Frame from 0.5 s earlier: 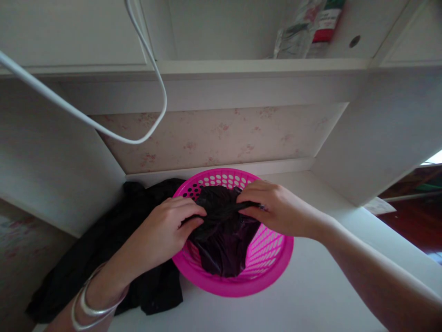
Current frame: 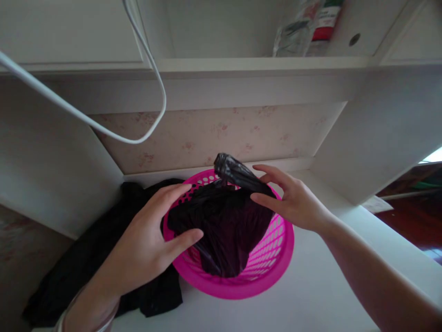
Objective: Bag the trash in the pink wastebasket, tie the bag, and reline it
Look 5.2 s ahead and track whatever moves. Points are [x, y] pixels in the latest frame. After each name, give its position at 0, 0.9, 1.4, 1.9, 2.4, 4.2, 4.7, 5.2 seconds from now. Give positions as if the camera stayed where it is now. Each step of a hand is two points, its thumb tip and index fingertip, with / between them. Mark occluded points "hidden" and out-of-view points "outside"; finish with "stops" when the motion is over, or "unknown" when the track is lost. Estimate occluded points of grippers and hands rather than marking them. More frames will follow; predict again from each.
black plastic bag of trash: [222, 226] [231, 215] [229, 224] [232, 243] [230, 245] hidden hidden [229, 237]
left hand: [197, 224]/[192, 186] [193, 273]/[225, 260] [171, 245]/[178, 244] [182, 294]/[175, 309] [157, 233]/[153, 227] unknown
right hand: [253, 195]/[251, 170] [282, 266]/[269, 278] [297, 225]/[277, 217] [283, 266]/[281, 268] [295, 231]/[295, 241] unknown

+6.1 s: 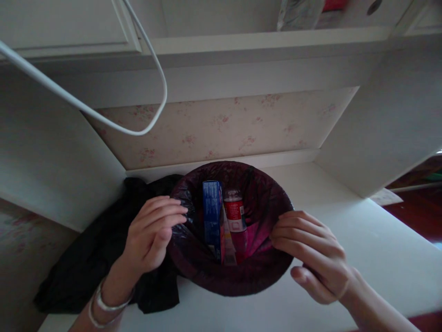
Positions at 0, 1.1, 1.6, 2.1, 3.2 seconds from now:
left hand: [169, 231]/[189, 223] [166, 257]/[174, 252] unknown
right hand: [292, 277]/[269, 252] [257, 301]/[253, 270] [268, 297]/[254, 279] [267, 302]/[256, 284] [270, 267]/[253, 266]

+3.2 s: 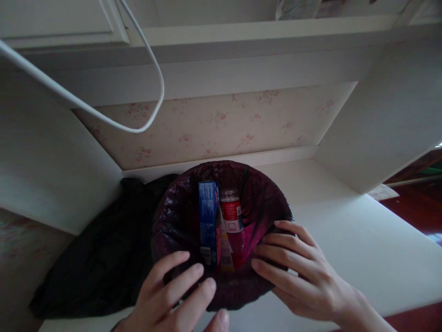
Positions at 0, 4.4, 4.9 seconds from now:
black plastic bag of trash: [222, 235] [226, 215] [223, 212]
left hand: [213, 310]/[215, 305] [197, 239]/[191, 229] [174, 258]/[175, 255]
right hand: [270, 268]/[253, 267] [262, 226]/[258, 233] [270, 223]/[265, 221]

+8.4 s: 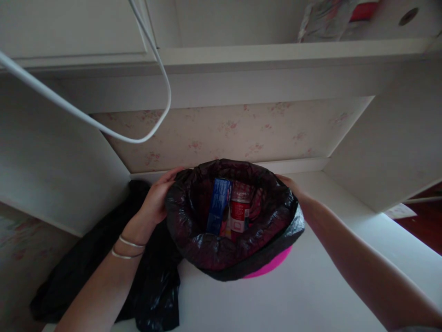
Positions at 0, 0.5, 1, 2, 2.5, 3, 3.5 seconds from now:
black plastic bag of trash: [233, 219] [228, 213] [224, 199] [232, 202] [234, 200] [228, 199] [224, 193]
left hand: [184, 182]/[184, 168] [192, 170]/[187, 149] [154, 158]/[146, 145] [110, 176]/[94, 183] [159, 201]/[166, 187] [175, 191]/[178, 185] [189, 172]/[192, 166]
right hand: [264, 184]/[264, 180] [264, 149]/[265, 155] [299, 127]/[298, 133] [348, 152]/[354, 148] [308, 192]/[285, 171] [273, 181]/[270, 166] [254, 172]/[247, 162]

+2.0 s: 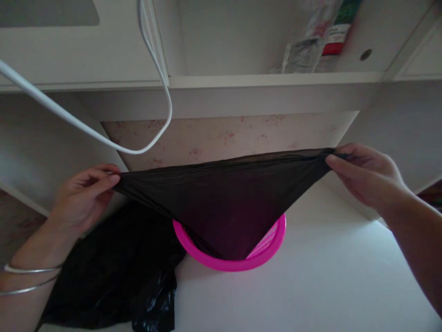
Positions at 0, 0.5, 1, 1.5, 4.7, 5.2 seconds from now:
black plastic bag of trash: [227, 201] [229, 202] [224, 201] [220, 195] [231, 256] [228, 252]
left hand: [121, 177]/[107, 182] [161, 200]/[168, 189] [177, 192]/[179, 188] [189, 174]/[192, 170] [171, 272]/[173, 223] [146, 192]/[148, 192]
right hand: [325, 159]/[333, 157] [293, 195]/[275, 176] [265, 185]/[262, 172] [247, 176]/[242, 168] unknown

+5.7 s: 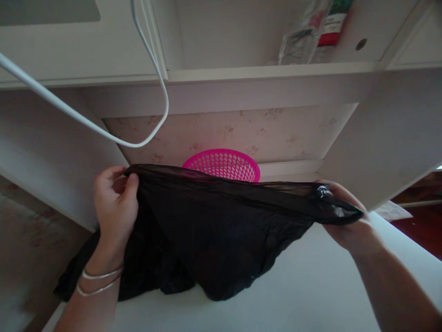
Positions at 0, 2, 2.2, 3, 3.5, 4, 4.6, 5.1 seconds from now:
black plastic bag of trash: [221, 231] [232, 228] [236, 241] [241, 245] [234, 233] [232, 229] [233, 239] [235, 249]
right hand: [324, 207]/[316, 183] [368, 175]/[384, 173] [348, 180]/[354, 176] unknown

